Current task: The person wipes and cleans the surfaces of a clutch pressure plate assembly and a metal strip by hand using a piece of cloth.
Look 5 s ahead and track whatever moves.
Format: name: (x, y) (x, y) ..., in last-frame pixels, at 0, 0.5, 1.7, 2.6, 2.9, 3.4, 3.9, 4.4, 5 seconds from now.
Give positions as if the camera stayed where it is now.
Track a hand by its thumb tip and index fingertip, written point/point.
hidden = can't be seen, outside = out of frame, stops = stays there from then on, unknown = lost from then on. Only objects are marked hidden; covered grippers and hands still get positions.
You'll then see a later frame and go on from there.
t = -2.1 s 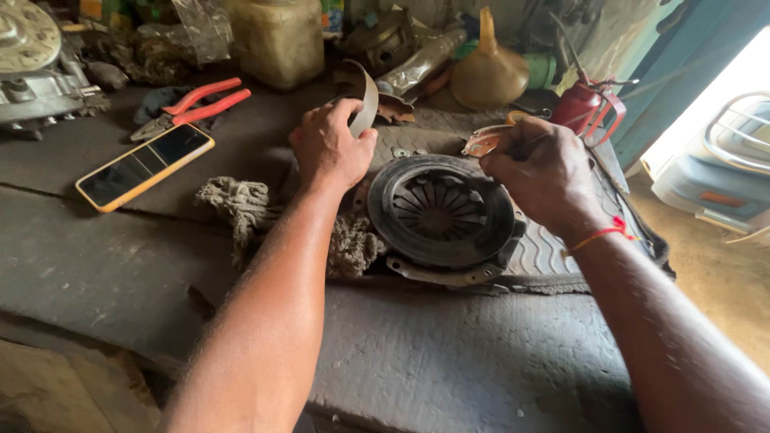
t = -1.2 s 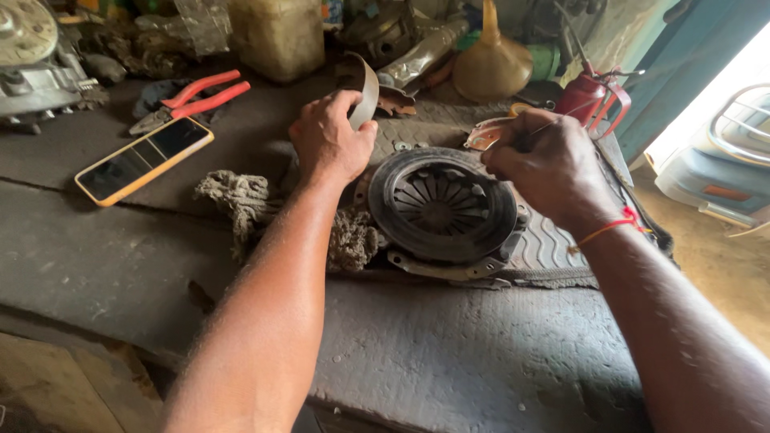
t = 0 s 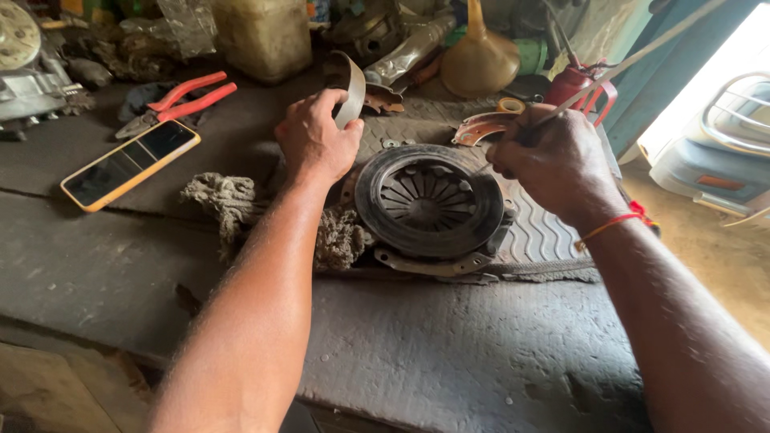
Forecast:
dark hacksaw blade: (614, 73) (604, 84) (622, 109) (605, 91) (607, 86) (597, 86) (619, 106) (637, 153) (638, 138)
right hand: (502, 152)/(507, 156) (502, 167)/(513, 170) (506, 159)/(513, 152) (502, 149)/(499, 148) (499, 147)/(490, 145) (489, 149)/(485, 144) (503, 131)/(501, 123) (504, 179)/(503, 169) (492, 171)/(490, 158)

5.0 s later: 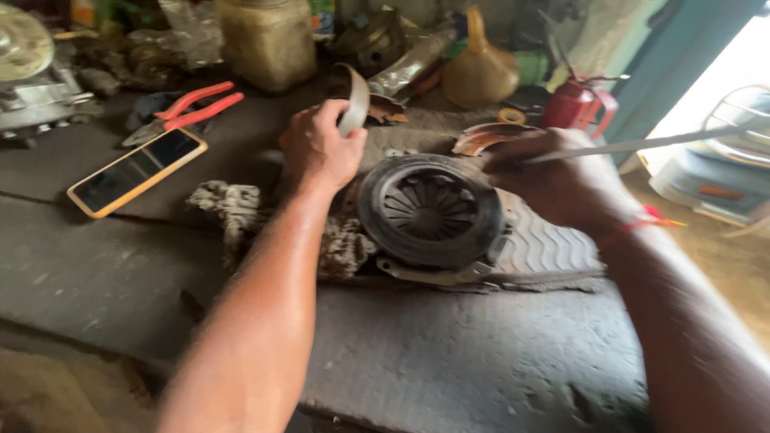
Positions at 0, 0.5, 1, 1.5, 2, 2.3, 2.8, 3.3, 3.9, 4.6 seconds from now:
dark hacksaw blade: (638, 146) (664, 151) (656, 134) (637, 124) (617, 109) (621, 102) (617, 111) (624, 115) (588, 98) (584, 101)
round clutch pressure plate: (431, 215) (431, 215) (438, 229) stops
left hand: (359, 131)/(348, 108) (423, 157)/(410, 126) (434, 191)/(452, 160) (430, 190)/(423, 165) (429, 185)/(422, 164) (433, 184)/(424, 163) (430, 186)/(424, 163) (430, 186)/(424, 160) (433, 184)/(427, 157) (435, 187)/(430, 159)
right hand: (494, 178)/(493, 165) (549, 150)/(548, 137) (544, 161)/(543, 148) (510, 165)/(505, 161) (512, 167)/(508, 171) (508, 158)/(502, 162) (511, 160)/(508, 164) (514, 158)/(511, 167) (491, 156)/(485, 157) (475, 159)/(471, 152)

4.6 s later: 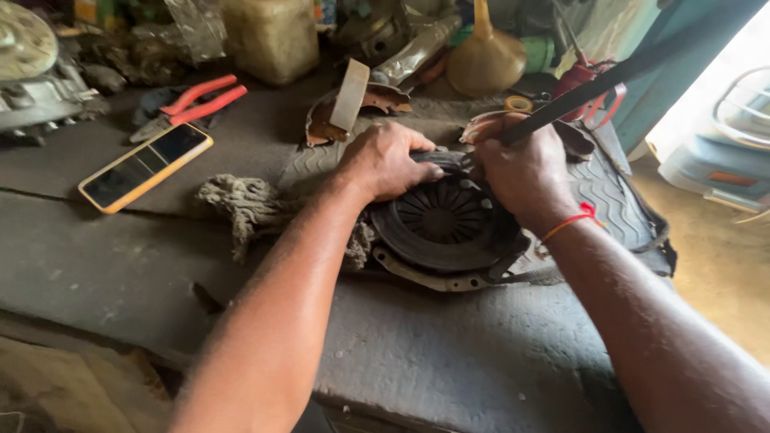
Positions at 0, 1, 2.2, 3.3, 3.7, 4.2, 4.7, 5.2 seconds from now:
dark hacksaw blade: (596, 87) (515, 124) hidden (617, 220) (631, 243) (646, 259) (673, 236) (661, 230)
round clutch pressure plate: (445, 216) (428, 213) (448, 219) stops
left hand: (442, 176)/(436, 147) (447, 96)/(452, 111) (458, 175)/(458, 148) (458, 176)/(457, 147) (452, 174)/(450, 146) (459, 172)/(458, 141) (457, 175)/(458, 145) (463, 177)/(465, 146)
right hand: (483, 146)/(478, 140) (484, 127)/(490, 89) (507, 176)/(504, 167) (528, 201)/(525, 199) (534, 219)/(524, 211) (545, 233)/(536, 226) (535, 219)/(526, 205) (521, 191)/(518, 186)

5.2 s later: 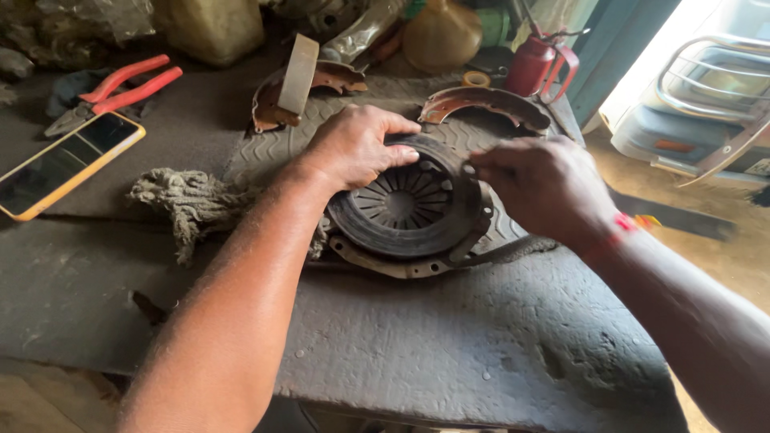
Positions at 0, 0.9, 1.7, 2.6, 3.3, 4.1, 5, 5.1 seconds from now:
dark hacksaw blade: (614, 202) (613, 207) (610, 213) (646, 269) (670, 232) (687, 244) (669, 238) (653, 219)
right hand: (478, 170)/(475, 165) (485, 181)/(472, 171) (478, 178)/(471, 169) (526, 212)/(532, 193) (501, 209)/(501, 205) (508, 217)/(508, 214) (500, 200)/(500, 194) (494, 200)/(498, 197)

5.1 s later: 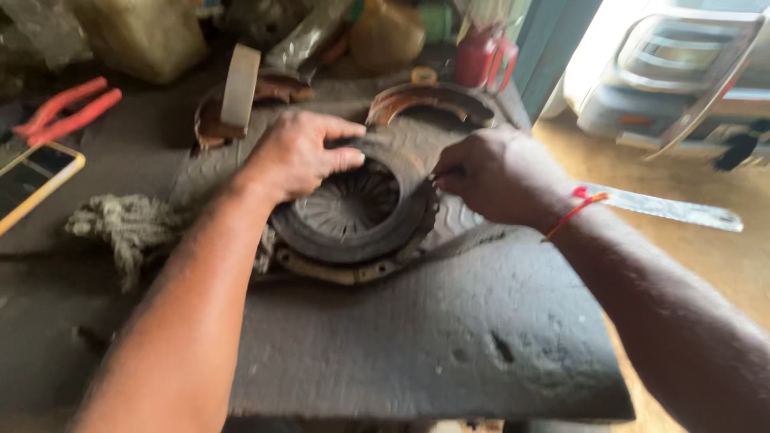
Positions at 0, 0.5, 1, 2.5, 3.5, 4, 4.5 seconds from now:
dark hacksaw blade: (596, 196) (596, 199) (565, 168) (550, 209) (596, 228) (593, 234) (586, 220)
left hand: (363, 160)/(362, 127) (358, 164)/(357, 134) (361, 163)/(362, 137) (356, 160)/(347, 134) (355, 164)/(344, 127) stops
right hand: (445, 191)/(450, 187) (441, 188)/(448, 186) (432, 169)/(436, 164) (443, 185)/(426, 154) (458, 171)/(447, 156) (448, 202)/(438, 198) (441, 183)/(434, 173)

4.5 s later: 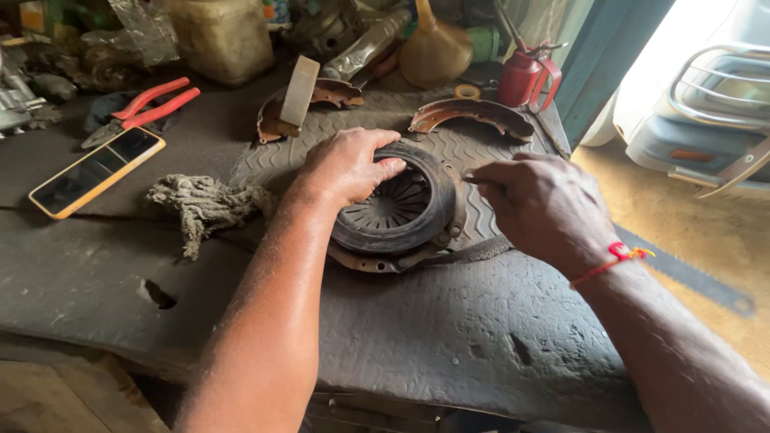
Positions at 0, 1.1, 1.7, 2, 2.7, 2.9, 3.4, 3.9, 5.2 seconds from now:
dark hacksaw blade: (617, 237) (614, 234) (630, 259) (613, 246) (589, 229) (601, 264) (605, 274) (602, 274) (595, 268)
right hand: (478, 191)/(472, 182) (472, 204)/(462, 198) (480, 231)/(471, 224) (474, 210)/(464, 200) (481, 193)/(476, 174) (485, 223)/(481, 206) (482, 240)/(477, 227) (486, 223)/(482, 203) (482, 230)/(474, 216)

